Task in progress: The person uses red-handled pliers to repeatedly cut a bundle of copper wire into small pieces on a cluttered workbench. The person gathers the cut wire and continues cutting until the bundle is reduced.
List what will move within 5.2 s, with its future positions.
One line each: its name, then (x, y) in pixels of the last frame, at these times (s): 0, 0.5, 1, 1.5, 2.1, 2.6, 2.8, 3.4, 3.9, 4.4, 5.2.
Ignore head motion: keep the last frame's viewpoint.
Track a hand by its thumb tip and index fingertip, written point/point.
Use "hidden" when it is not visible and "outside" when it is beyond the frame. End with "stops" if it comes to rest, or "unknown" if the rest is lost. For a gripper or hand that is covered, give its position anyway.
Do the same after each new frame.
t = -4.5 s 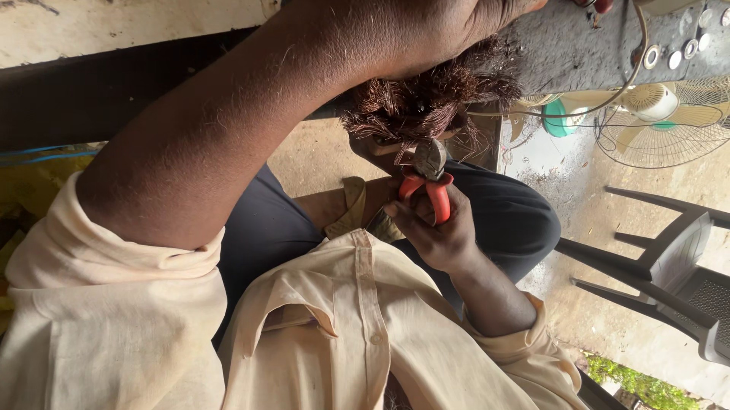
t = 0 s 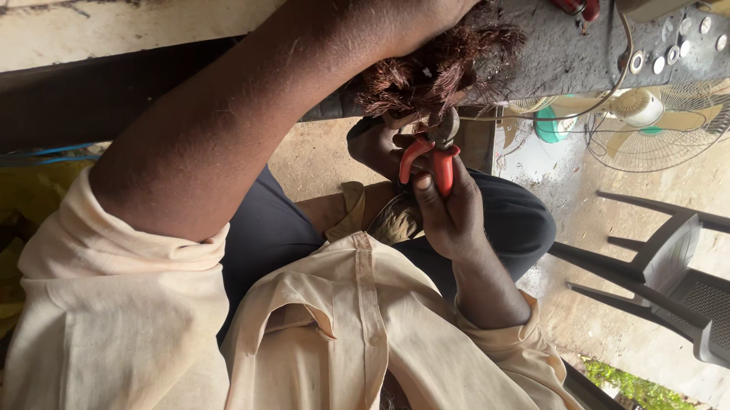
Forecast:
red-handled cutting pliers: (437, 149) (442, 149) (532, 93) (507, 2) stops
bundle of copper wire windings: hidden hidden (429, 74) (425, 63) (410, 50) (423, 40) (423, 45) (423, 45) (429, 50) (428, 58) (415, 46)
right hand: (418, 175)/(417, 150) (423, 176)/(429, 142) (505, 138)/(553, 96) (449, 127)/(478, 102) (438, 87)/(443, 77) (392, 139)/(398, 125) (384, 137)/(388, 127) (429, 103)/(449, 92) (428, 117)/(439, 88) (431, 117)/(491, 73) (414, 96)/(444, 66)

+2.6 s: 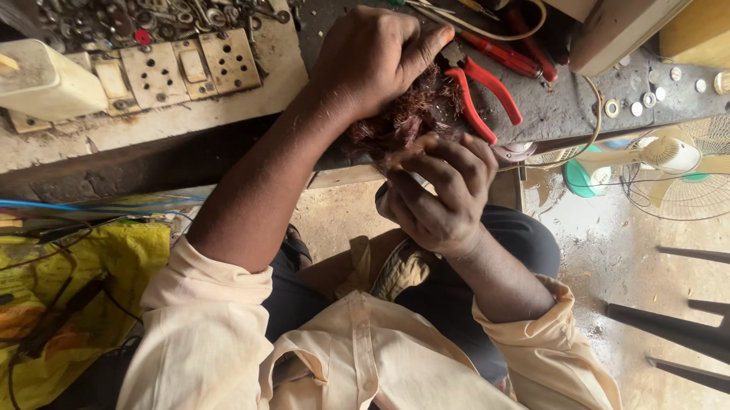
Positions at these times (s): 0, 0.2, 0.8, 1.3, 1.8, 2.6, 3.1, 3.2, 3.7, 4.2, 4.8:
left hand: (448, 33)/(401, 62) (448, 32)/(399, 63) (450, 36)/(398, 65) (457, 39)/(400, 68) (464, 40)/(406, 65) (454, 34)/(421, 51) (455, 34)/(405, 64) (454, 34)/(404, 64) (449, 30)/(397, 59) (446, 24)/(397, 56) (449, 33)/(394, 61)
right hand: (391, 185)/(392, 174) (386, 185)/(386, 176) (421, 157)/(431, 147) (422, 167)/(421, 145) (424, 167)/(461, 130) (403, 152)/(419, 130) (453, 117)/(459, 113) (457, 117)/(463, 112) (444, 117)/(453, 99) (444, 112)/(453, 94) (441, 187)/(464, 164)

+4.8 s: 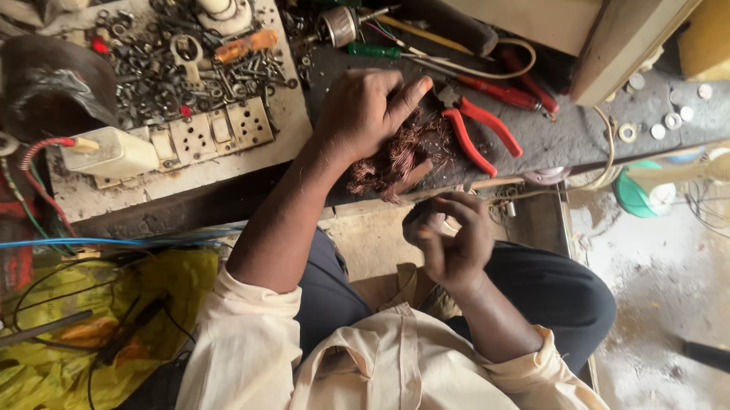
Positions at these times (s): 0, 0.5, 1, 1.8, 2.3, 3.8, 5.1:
bundle of copper wire windings: (401, 154) (397, 156) (401, 152) (402, 159) (386, 161) (402, 149) (405, 160)
left hand: (424, 86)/(383, 112) (424, 85)/(383, 109) (427, 85)/(388, 110) (424, 86)/(388, 104) (420, 89)/(381, 109) (375, 123)/(356, 118) (420, 218)/(375, 137)
right hand: (426, 219)/(446, 198) (366, 199)/(391, 196) (390, 197)/(374, 216) (408, 188)/(439, 144) (419, 176)/(427, 160) (458, 148)/(448, 146) (447, 189)/(444, 188)

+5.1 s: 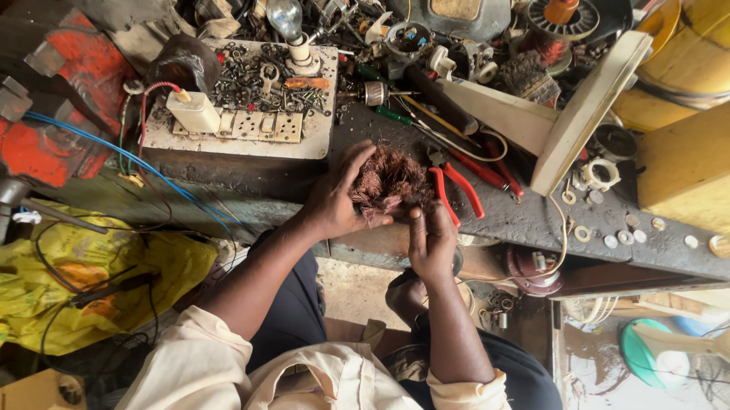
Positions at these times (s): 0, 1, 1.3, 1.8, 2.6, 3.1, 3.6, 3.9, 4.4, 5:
bundle of copper wire windings: (391, 182) (379, 173) (381, 170) (387, 167) (390, 167) (397, 167) (393, 165) stops
left hand: (389, 225)/(368, 145) (373, 214)/(363, 158) (361, 225)/(364, 156) (377, 185)/(358, 167) (370, 182)/(380, 174) (373, 187)/(383, 177) (375, 187)/(371, 170) (370, 190)/(375, 171) (371, 191)/(374, 180) (371, 203)/(364, 170)
right hand: (416, 211)/(415, 211) (388, 187)/(391, 171) (390, 188)/(396, 173) (393, 187)/(404, 174) (394, 187)/(404, 172) (376, 197)/(386, 153) (380, 191)/(384, 161) (384, 188)/(388, 164) (385, 188)/(391, 166) (370, 188)/(370, 169)

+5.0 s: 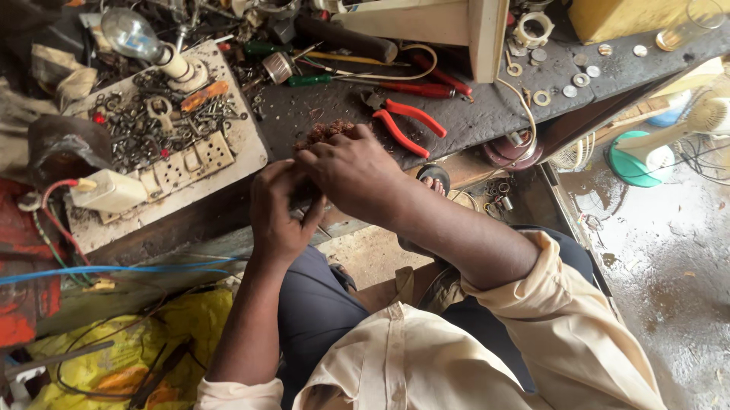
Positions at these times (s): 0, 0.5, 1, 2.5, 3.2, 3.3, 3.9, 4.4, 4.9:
left hand: (328, 196)/(302, 168) (336, 201)/(299, 158) (331, 195)/(301, 164) (318, 180)/(307, 162) (324, 183)/(307, 169) (325, 180)/(307, 167) (322, 180)/(305, 164) (314, 179)/(301, 164) (314, 180)/(307, 157)
right hand: (319, 181)/(308, 161) (302, 176)/(303, 164) (321, 174)/(322, 145) (326, 169)/(317, 146) (326, 178)/(311, 143) (323, 178)/(312, 147) (323, 181)/(310, 145) (326, 175)/(319, 149) (331, 174)/(319, 147)

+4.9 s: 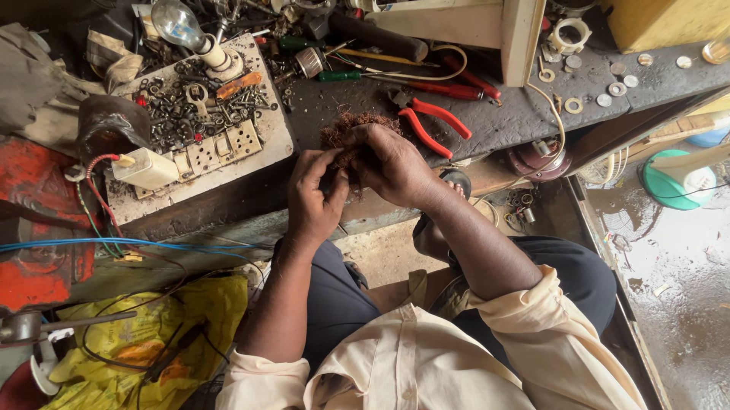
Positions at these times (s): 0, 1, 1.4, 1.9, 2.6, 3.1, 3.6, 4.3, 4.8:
red-handled cutting pliers: (419, 113) (419, 113) (419, 113) (419, 113) (419, 113) (420, 105) (452, 125) (412, 241) (400, 224)
bundle of copper wire windings: (355, 139) (361, 131) (370, 123) (360, 134) (367, 138) (371, 142) (370, 144) (355, 151) (358, 150)
left hand: (344, 170)/(340, 147) (369, 201)/(315, 125) (388, 183)/(336, 101) (386, 181)/(328, 103) (386, 176)/(325, 107) (388, 179)/(327, 110) (384, 186)/(329, 113) (369, 192)/(319, 119) (375, 196)/(321, 119)
right hand: (360, 166)/(351, 139) (379, 145)/(371, 108) (390, 132)/(383, 108) (370, 150)/(362, 115) (455, 161)/(473, 133) (428, 140)/(442, 103) (476, 147)/(479, 138) (415, 267)/(408, 251) (402, 246)/(398, 233)

